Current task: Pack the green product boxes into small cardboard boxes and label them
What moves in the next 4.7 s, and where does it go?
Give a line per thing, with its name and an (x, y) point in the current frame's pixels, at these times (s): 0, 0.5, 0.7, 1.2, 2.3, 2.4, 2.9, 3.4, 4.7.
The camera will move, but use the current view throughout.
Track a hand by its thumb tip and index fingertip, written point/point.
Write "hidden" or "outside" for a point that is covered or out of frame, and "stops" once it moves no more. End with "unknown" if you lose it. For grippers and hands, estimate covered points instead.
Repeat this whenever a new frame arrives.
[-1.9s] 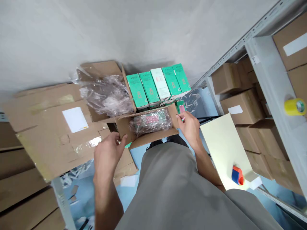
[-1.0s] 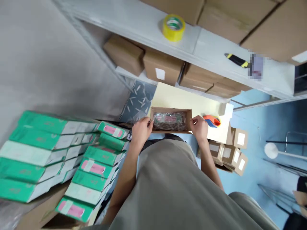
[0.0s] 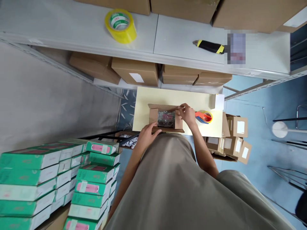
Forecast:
orange and blue tape dispenser: (203, 117) (203, 117) (203, 117) (203, 117) (170, 115) (170, 116) (171, 118) stops
left hand: (158, 130)/(158, 123) (155, 121)/(152, 115) (154, 120)/(153, 117) (155, 118)/(155, 117) (154, 119)/(156, 117) (154, 118)/(156, 117) (157, 115)/(161, 118) (159, 116)/(162, 119) (159, 120)/(160, 117)
right hand: (179, 107)/(179, 107) (178, 120)/(178, 117) (178, 121)/(177, 117) (187, 117)/(187, 114) (169, 120)/(174, 119) (169, 120)/(175, 119) (171, 122)/(176, 119) (171, 123)/(175, 121) (169, 124)/(176, 121)

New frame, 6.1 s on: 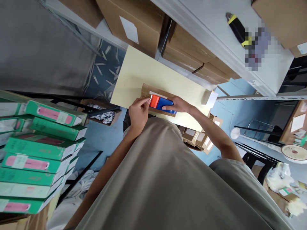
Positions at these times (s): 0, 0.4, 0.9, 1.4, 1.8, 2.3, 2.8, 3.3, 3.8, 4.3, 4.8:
orange and blue tape dispenser: (163, 104) (163, 104) (160, 103) (159, 101) (158, 101) (158, 102) (180, 107) (192, 110) (189, 107) (190, 111) (190, 111)
left hand: (149, 100)/(152, 99) (148, 96)/(149, 99) (146, 96)/(146, 97) (137, 93)/(135, 95) (139, 94)/(138, 96) (141, 95)/(138, 95) (142, 96)/(140, 94) (139, 95)/(135, 93) (140, 94)/(136, 92) (145, 97)/(143, 99) (144, 100)/(143, 102)
right hand: (161, 108)/(169, 107) (163, 108)/(170, 107) (159, 107)/(167, 108) (156, 105)/(167, 108) (154, 104)/(165, 107) (154, 106)/(165, 108) (180, 112)/(187, 116) (187, 112)/(193, 114) (184, 110)/(187, 109) (174, 106)/(176, 105) (175, 106)/(176, 105)

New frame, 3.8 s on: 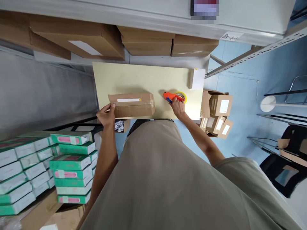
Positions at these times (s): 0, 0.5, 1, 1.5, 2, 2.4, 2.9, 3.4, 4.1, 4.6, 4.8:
small cardboard box with white label: (132, 105) (131, 106) (133, 106) (128, 91) (124, 92) stops
orange and blue tape dispenser: (175, 98) (175, 102) (175, 102) (175, 102) (175, 102) (176, 101) (176, 99) (157, 124) (151, 133) (152, 142) (152, 142)
left hand: (113, 105)/(111, 104) (118, 107)/(119, 109) (119, 110)/(121, 111) (113, 107)/(115, 105) (113, 105)/(109, 97) (122, 105)/(129, 102) (135, 115)/(136, 115) (155, 136)/(155, 133) (150, 141)/(149, 137) (143, 142)/(144, 136) (144, 140)/(144, 136)
right hand: (169, 103)/(174, 101) (147, 105)/(154, 103) (150, 105)/(153, 103) (150, 106)/(150, 102) (150, 107)/(149, 103) (174, 109)/(177, 103) (173, 105)/(176, 102) (156, 128)/(157, 128) (149, 141)/(152, 136) (151, 150)/(156, 144) (153, 150)/(157, 145)

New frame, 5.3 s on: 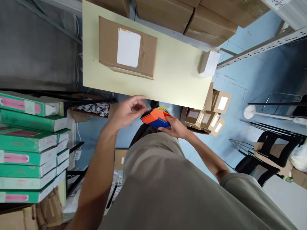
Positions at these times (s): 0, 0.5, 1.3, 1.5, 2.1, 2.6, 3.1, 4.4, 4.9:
small cardboard box with white label: (128, 48) (128, 48) (128, 48) (128, 48) (128, 48) (128, 48) (122, 40) (141, 39) (138, 59)
orange and blue tape dispenser: (156, 118) (158, 115) (165, 111) (174, 100) (173, 85) (171, 84) (168, 87) (178, 69) (144, 87)
left hand: (151, 109)/(149, 103) (150, 106)/(148, 102) (141, 98)/(139, 100) (135, 92)/(133, 92) (134, 77)/(132, 77) (130, 73)/(129, 73) (139, 65)/(135, 60) (144, 64)/(133, 59) (133, 55)/(119, 41)
right hand: (157, 129)/(163, 126) (160, 124)/(162, 119) (166, 117)/(172, 115) (172, 106)/(178, 102) (168, 90)/(174, 90) (167, 89)/(171, 90) (163, 91)/(168, 94) (174, 71)/(177, 75) (146, 93)/(144, 90)

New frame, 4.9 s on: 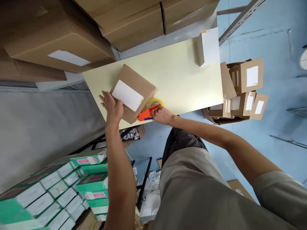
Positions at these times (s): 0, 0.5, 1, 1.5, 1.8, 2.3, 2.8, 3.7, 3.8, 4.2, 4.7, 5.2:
small cardboard box with white label: (133, 94) (127, 95) (128, 97) (119, 106) (116, 107) (117, 106) (116, 103) (115, 103) (114, 105) (110, 106) (111, 102) (128, 102)
orange and blue tape dispenser: (151, 111) (151, 115) (177, 94) (151, 109) (150, 114) (170, 87) (164, 81) (152, 71) stops
left hand: (128, 92)/(114, 86) (148, 91)/(126, 75) (148, 93)/(126, 78) (144, 115)/(135, 94) (142, 115)/(138, 101) (147, 116)/(138, 102) (146, 114)/(138, 104) (143, 116)/(140, 109) (145, 116)/(140, 107) (114, 87)/(107, 81) (96, 95)/(96, 100) (126, 106)/(113, 100)
right hand: (155, 115)/(153, 112) (153, 119)/(151, 119) (174, 101)/(176, 95) (155, 112)/(152, 111) (154, 118)/(151, 118) (166, 95)/(170, 90) unknown

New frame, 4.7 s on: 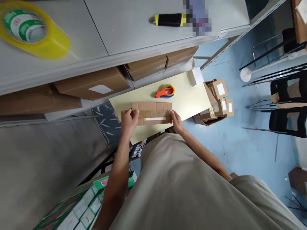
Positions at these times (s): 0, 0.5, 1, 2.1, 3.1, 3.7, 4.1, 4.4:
small cardboard box with white label: (152, 113) (157, 113) (158, 115) (155, 117) (154, 119) (154, 119) (161, 107) (167, 101)
orange and blue tape dispenser: (165, 92) (165, 92) (165, 92) (164, 92) (111, 6) (116, 24) stops
left hand: (138, 111)/(136, 115) (154, 116)/(142, 114) (150, 117)/(147, 118) (156, 123)/(138, 115) (133, 62)/(126, 54) (141, 127)/(138, 126) (149, 116)/(148, 115) (156, 109)/(148, 104)

